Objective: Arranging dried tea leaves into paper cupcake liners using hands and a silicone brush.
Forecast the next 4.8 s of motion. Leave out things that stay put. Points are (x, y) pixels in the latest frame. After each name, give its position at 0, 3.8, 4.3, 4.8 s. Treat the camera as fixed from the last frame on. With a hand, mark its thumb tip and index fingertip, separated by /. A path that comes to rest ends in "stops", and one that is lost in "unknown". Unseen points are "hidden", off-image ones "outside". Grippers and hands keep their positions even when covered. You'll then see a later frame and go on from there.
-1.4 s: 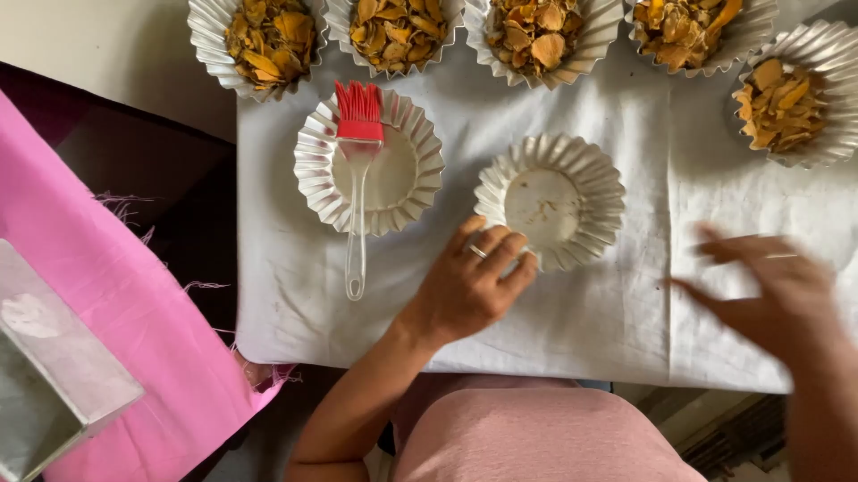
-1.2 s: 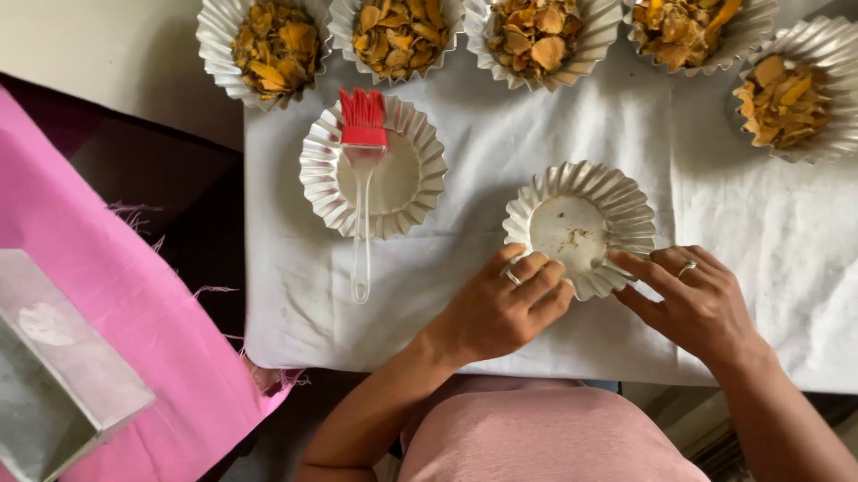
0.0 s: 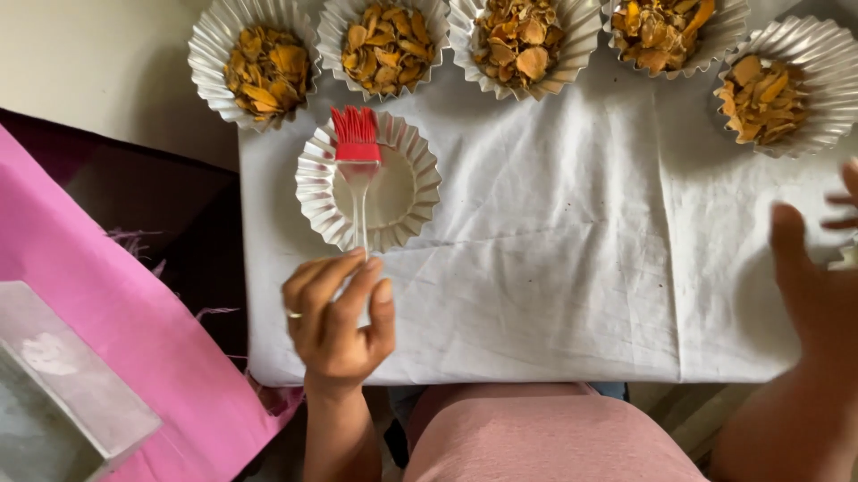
empty fluted metal tin with crumbs: (847, 257) (855, 276) stops
left hand: (382, 285)/(375, 266) (305, 225)/(296, 212) (307, 227)/(297, 212) (354, 200)/(346, 188)

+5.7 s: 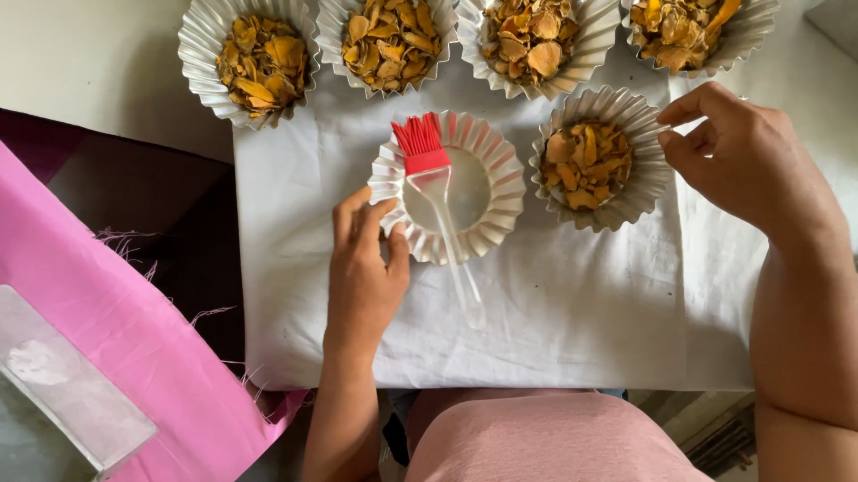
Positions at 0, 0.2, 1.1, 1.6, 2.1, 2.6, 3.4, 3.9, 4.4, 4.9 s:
red silicone brush with clear handle: (438, 205) (438, 205) (453, 189) (447, 212) (551, 250) (405, 228) (374, 212) (387, 224) (450, 258) (363, 229)
fluted metal tin: (446, 186) (460, 182) (456, 165) stops
dried orange slice: hidden hidden hidden hidden (648, 165) (595, 147) (462, 198) stops
dried orange slice: hidden hidden hidden hidden hidden hidden hidden (591, 152) (562, 165) (437, 187)
left hand: (397, 229)/(396, 202) (410, 229)/(407, 197) (424, 214)/(474, 175) (454, 189)/(463, 170) (595, 233)/(581, 211) (454, 192)/(437, 193) (416, 186)/(398, 189) (430, 200)/(403, 198) (498, 233)/(484, 236) (403, 203)/(381, 197)
right hand: (673, 140)/(669, 121) (667, 141)/(670, 122) (607, 150)/(590, 112) (611, 162)/(614, 159) (645, 175)/(621, 164) (616, 171)/(607, 157) (596, 157)/(595, 148) (607, 164)/(593, 146) (567, 176)/(556, 164) (599, 118)/(589, 105)

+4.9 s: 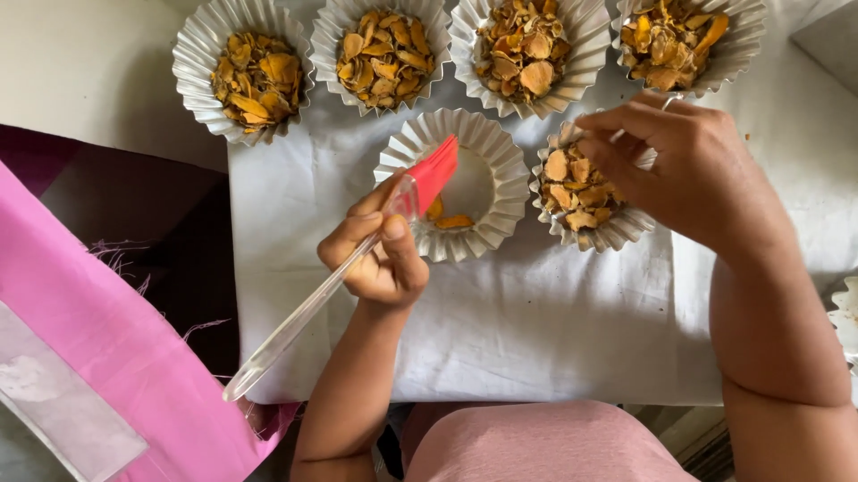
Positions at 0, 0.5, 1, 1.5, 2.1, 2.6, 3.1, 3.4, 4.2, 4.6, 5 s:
red silicone brush with clear handle: (357, 254) (378, 261) (381, 253) (440, 254) (357, 246) (373, 248) (451, 296) (358, 259) (393, 257) (444, 282) (371, 274)
round dried orange slice: hidden hidden hidden (580, 206) (457, 226) stops
dried orange slice: hidden hidden hidden hidden hidden hidden hidden hidden hidden (549, 199) (514, 193)
left hand: (397, 225)/(375, 219) (423, 229)/(415, 222) (430, 227)/(407, 223) (486, 241)/(470, 229) (393, 223)/(374, 221) (412, 226)/(388, 219) (480, 258)/(497, 210) (391, 230)/(373, 223) (435, 227)/(406, 208) (488, 254)/(498, 236) (407, 262)/(390, 240)
right hand: (591, 141)/(581, 127) (542, 189)/(580, 169) (588, 205)/(575, 156) (615, 238)/(562, 182) (568, 179)/(553, 134) (586, 206)/(590, 203) (543, 213)/(561, 169) (495, 231)/(485, 206) (593, 187)/(599, 195) (588, 217)/(567, 197) (531, 204)/(516, 188)

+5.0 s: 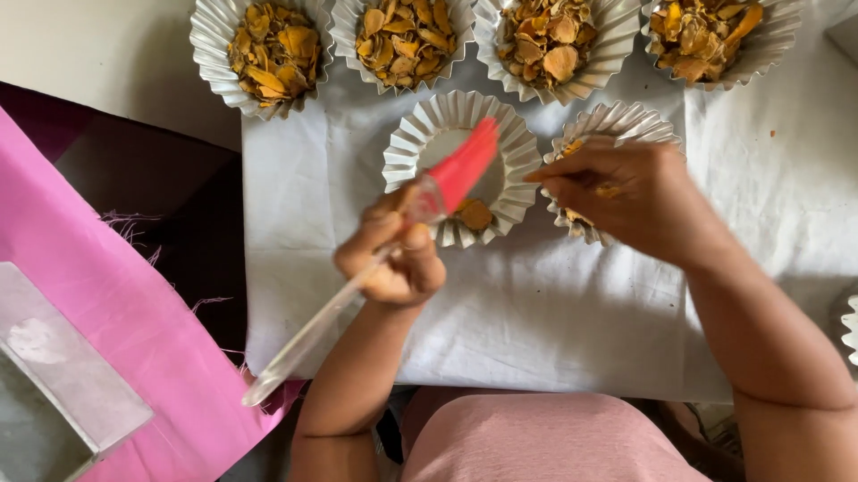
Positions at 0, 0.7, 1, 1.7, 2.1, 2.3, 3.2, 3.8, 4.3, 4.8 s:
red silicone brush with clear handle: (385, 252) (406, 244) (411, 246) (347, 230) (379, 231) (377, 228) (344, 236) (349, 232) (253, 189) (270, 195)
dried orange slice: (532, 177) (443, 155) (443, 155) hidden hidden hidden hidden hidden hidden hidden
left hand: (422, 241)/(406, 217) (447, 218)/(421, 208) (454, 224)/(431, 213) (387, 207)/(364, 197) (419, 205)/(392, 186) (420, 200)/(392, 182) (389, 202)/(364, 191) (392, 198)/(367, 183) (289, 163)/(291, 150) (315, 170)/(312, 157)
right hand: (547, 190)/(533, 173) (612, 162)/(622, 158) (620, 168)/(620, 157) (524, 179)/(516, 156) (578, 173)/(586, 158) (570, 170)/(592, 178) (520, 184)/(517, 154) (730, 190)/(752, 135) unknown

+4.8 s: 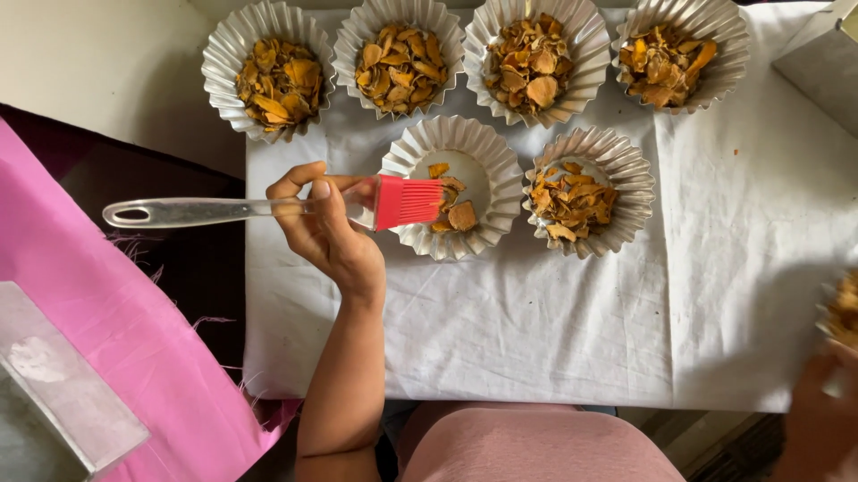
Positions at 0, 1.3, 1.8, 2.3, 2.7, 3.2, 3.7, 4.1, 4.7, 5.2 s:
red silicone brush with clear handle: (282, 208) (361, 173) (361, 176) (368, 197) (389, 210) (404, 232) (407, 241) (405, 247) (342, 222) (370, 222)
fluted metal tin of dried slices: (843, 308) (770, 162) stops
dried orange slice: hidden hidden hidden (591, 179) (597, 187) (602, 193) (598, 196) (548, 201) (497, 181) (499, 190)
left hand: (324, 184)/(321, 173) (393, 164)/(392, 147) (395, 168)/(394, 150) (405, 185)/(402, 158) (435, 203)/(417, 196) (451, 222)/(435, 218) (456, 233)/(436, 225) (447, 237)/(423, 234) (387, 200)/(369, 203) (417, 205)/(396, 201)
right hand: (823, 340)/(807, 333) (571, 200)/(570, 163) (570, 202)/(569, 190) (603, 197)/(597, 181) (612, 197)/(602, 178) (612, 203)/(616, 198) (616, 207)/(611, 200) (562, 215)/(555, 210) (515, 215)/(510, 189) (578, 190)/(570, 164)

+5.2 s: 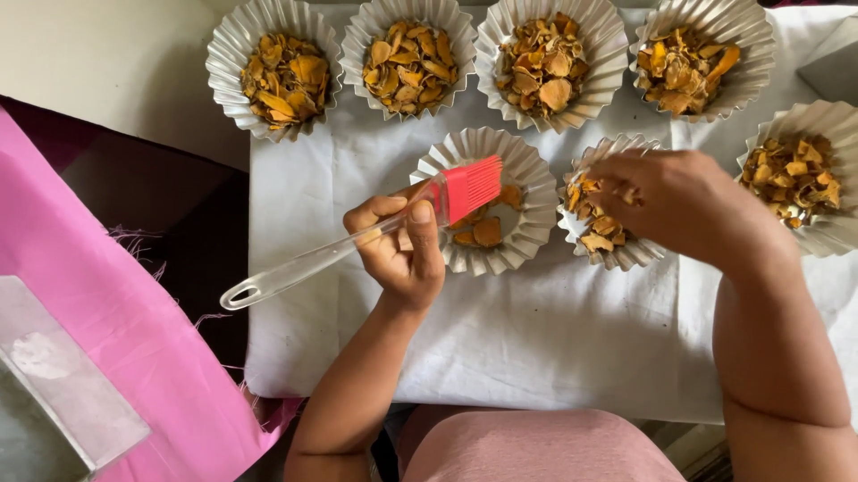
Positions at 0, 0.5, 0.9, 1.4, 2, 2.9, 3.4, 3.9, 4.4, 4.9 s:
red silicone brush with clear handle: (375, 230) (384, 237) (421, 261) (389, 252) (394, 253) (400, 257) (427, 240) (366, 233) (386, 237) (394, 241)
left hand: (424, 214)/(402, 208) (439, 218)/(412, 211) (468, 243)/(445, 239) (440, 226)/(416, 225) (446, 228)/(420, 223) (454, 231)/(429, 229) (472, 227)/(458, 221) (424, 201)/(404, 198) (440, 207)/(424, 205) (451, 218)/(435, 218)
right hand: (591, 199)/(583, 171) (597, 201)/(593, 209) (548, 220)/(539, 212) (547, 200)/(534, 180) (614, 205)/(614, 178) (625, 193)/(619, 178) (552, 209)/(543, 194) (539, 199)/(532, 173) (587, 208)/(588, 194) (635, 199)/(631, 182)

